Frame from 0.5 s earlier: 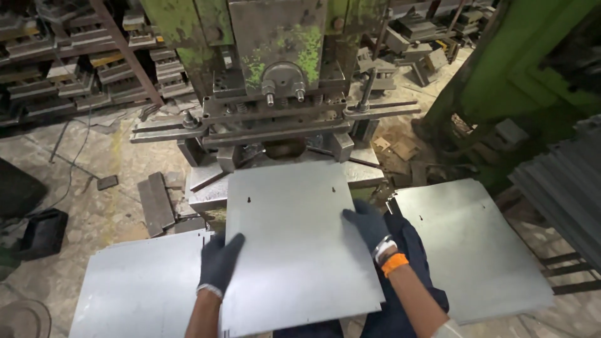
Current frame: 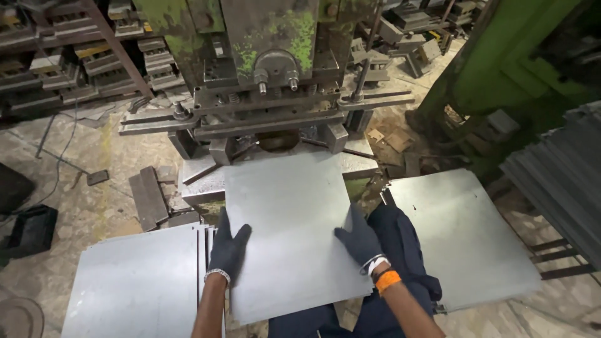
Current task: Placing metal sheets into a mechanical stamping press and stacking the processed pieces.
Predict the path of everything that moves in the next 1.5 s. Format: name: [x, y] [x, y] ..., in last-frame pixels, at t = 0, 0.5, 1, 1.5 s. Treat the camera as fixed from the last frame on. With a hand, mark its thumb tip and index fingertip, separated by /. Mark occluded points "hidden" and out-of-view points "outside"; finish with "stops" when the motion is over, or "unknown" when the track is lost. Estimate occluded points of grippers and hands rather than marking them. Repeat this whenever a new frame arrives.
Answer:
left hand: [248, 230]/[224, 208] [249, 226]/[229, 206] [250, 221]/[227, 208] [156, 254]/[142, 249]
right hand: [338, 231]/[354, 205] [337, 233]/[354, 214] [335, 230]/[355, 211] [201, 285]/[193, 269]

